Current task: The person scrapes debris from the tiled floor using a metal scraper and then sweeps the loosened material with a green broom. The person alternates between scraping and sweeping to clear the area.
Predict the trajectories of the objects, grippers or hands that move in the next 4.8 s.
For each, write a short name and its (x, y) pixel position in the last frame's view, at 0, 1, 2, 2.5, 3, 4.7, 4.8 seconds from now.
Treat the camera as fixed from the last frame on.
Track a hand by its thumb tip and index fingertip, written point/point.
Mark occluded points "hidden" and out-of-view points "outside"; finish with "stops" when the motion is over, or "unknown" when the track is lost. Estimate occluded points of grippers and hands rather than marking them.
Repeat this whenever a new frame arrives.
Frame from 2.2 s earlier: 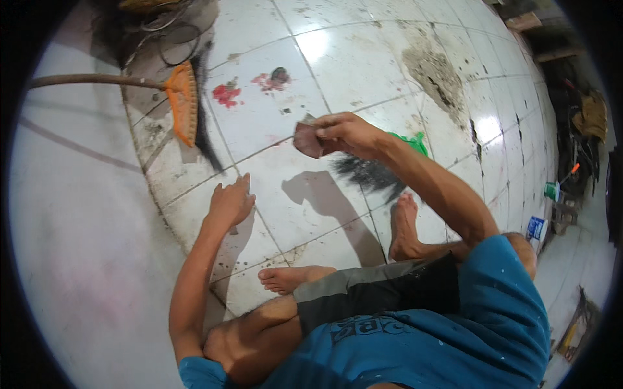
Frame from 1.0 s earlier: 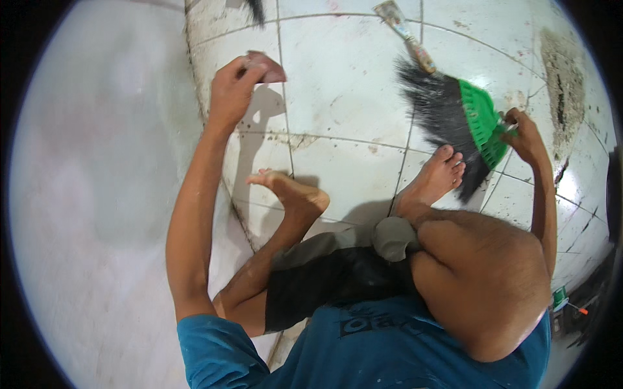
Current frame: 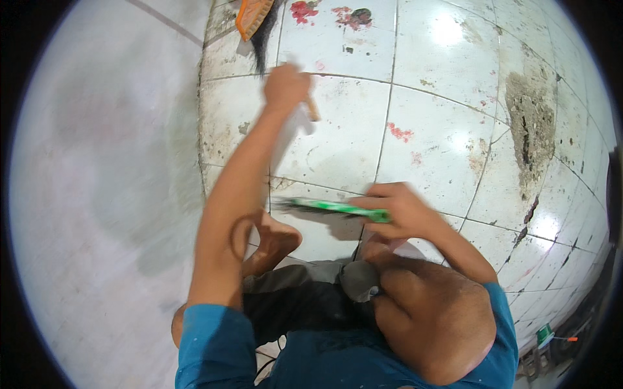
green broom head with black bristles: (329, 207) (364, 40) (515, 91) (505, 126) (425, 117) (482, 129) (473, 124)
metal scraper with wooden handle: (305, 95) (278, 178) (281, 160) (274, 156) (267, 156) (332, 180) (323, 183)
left hand: (300, 79)/(289, 80) (271, 170)/(266, 175) (270, 151)/(263, 155) (259, 146)/(253, 149) (257, 147)/(250, 151) (331, 174)/(321, 175) (327, 175)/(316, 176)
right hand: (365, 225)/(349, 203) (381, 31)/(392, 29) (509, 100)/(525, 99) (511, 139)/(520, 135) (447, 139)/(459, 123) (513, 154)/(509, 149) (506, 151)/(501, 145)

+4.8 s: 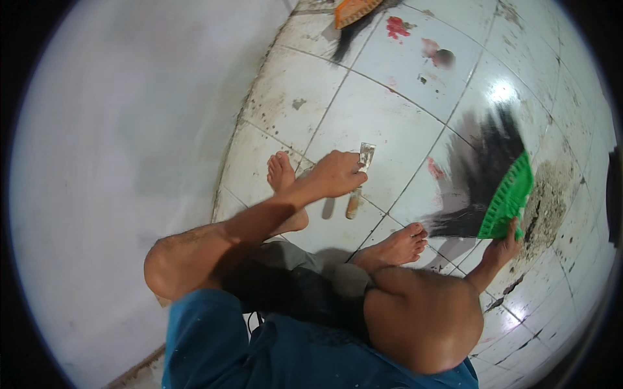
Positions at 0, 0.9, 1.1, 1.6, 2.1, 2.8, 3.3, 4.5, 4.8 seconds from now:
green broom head with black bristles: (496, 187) (485, 177) stops
metal scraper with wooden handle: (359, 180) (381, 148) (376, 134) (307, 157) (295, 148) (291, 138) (290, 141) (291, 143) (292, 128)
left hand: (362, 175)/(351, 172) (384, 151)/(384, 163) (378, 177)/(376, 160) (305, 173)/(302, 152) (294, 157)/(292, 141) (292, 150)/(289, 135) (290, 149)/(286, 136) (291, 152)/(293, 134) (290, 142)/(298, 128)
right hand: (516, 220)/(513, 214) (383, 194)/(379, 159) (383, 161)/(381, 135) (297, 178)/(302, 159) (284, 165)/(294, 152) (282, 158)/(291, 147) (282, 158)/(291, 154) (282, 157)/(291, 156) (284, 144)/(291, 142)

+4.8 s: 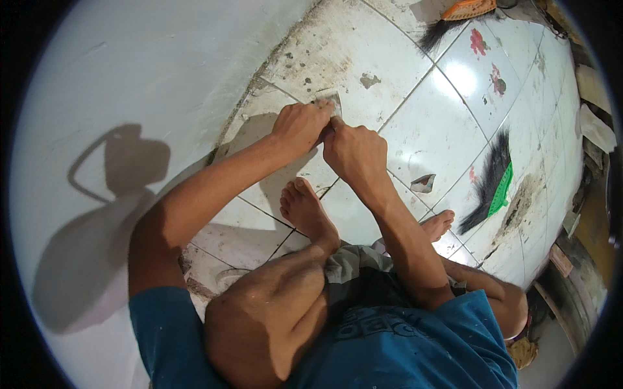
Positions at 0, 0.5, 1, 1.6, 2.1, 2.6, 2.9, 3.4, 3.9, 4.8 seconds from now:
metal scraper with wooden handle: (331, 109) (329, 132) (320, 112) (313, 96) (323, 109) (317, 91) (313, 86) (315, 88) (319, 96) (308, 69)
left hand: (318, 124)/(327, 105) (331, 142)/(324, 117) (330, 128)/(318, 109) (316, 111)/(311, 92) (326, 119)/(320, 101) (317, 101)/(313, 84) (315, 98)/(310, 81) (318, 98)/(314, 82) (325, 103)/(319, 87) (314, 84)/(308, 66)
right hand: (333, 135)/(335, 130) (330, 153)/(331, 146) (323, 140)/(326, 137) (313, 116)/(322, 120) (318, 125)/(330, 135) (312, 108)/(325, 115) (307, 101)/(321, 110) (311, 104)/(324, 111) (316, 113)/(328, 122) (305, 87)/(319, 94)

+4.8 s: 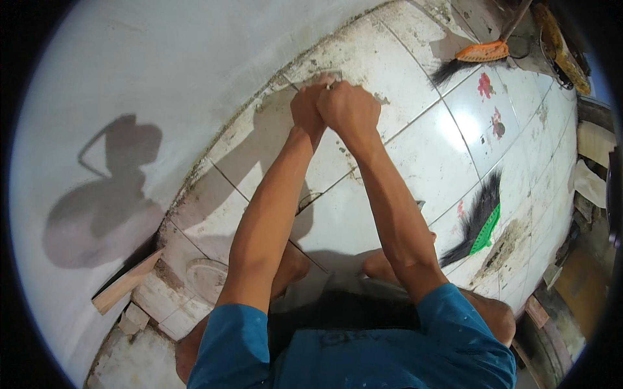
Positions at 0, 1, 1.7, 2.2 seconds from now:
metal scraper with wooden handle: (332, 80) (330, 89) (322, 89) (326, 75)
right hand: (327, 92)/(337, 103) (326, 99)/(338, 108) (316, 102)/(328, 111) (320, 86)/(331, 96)

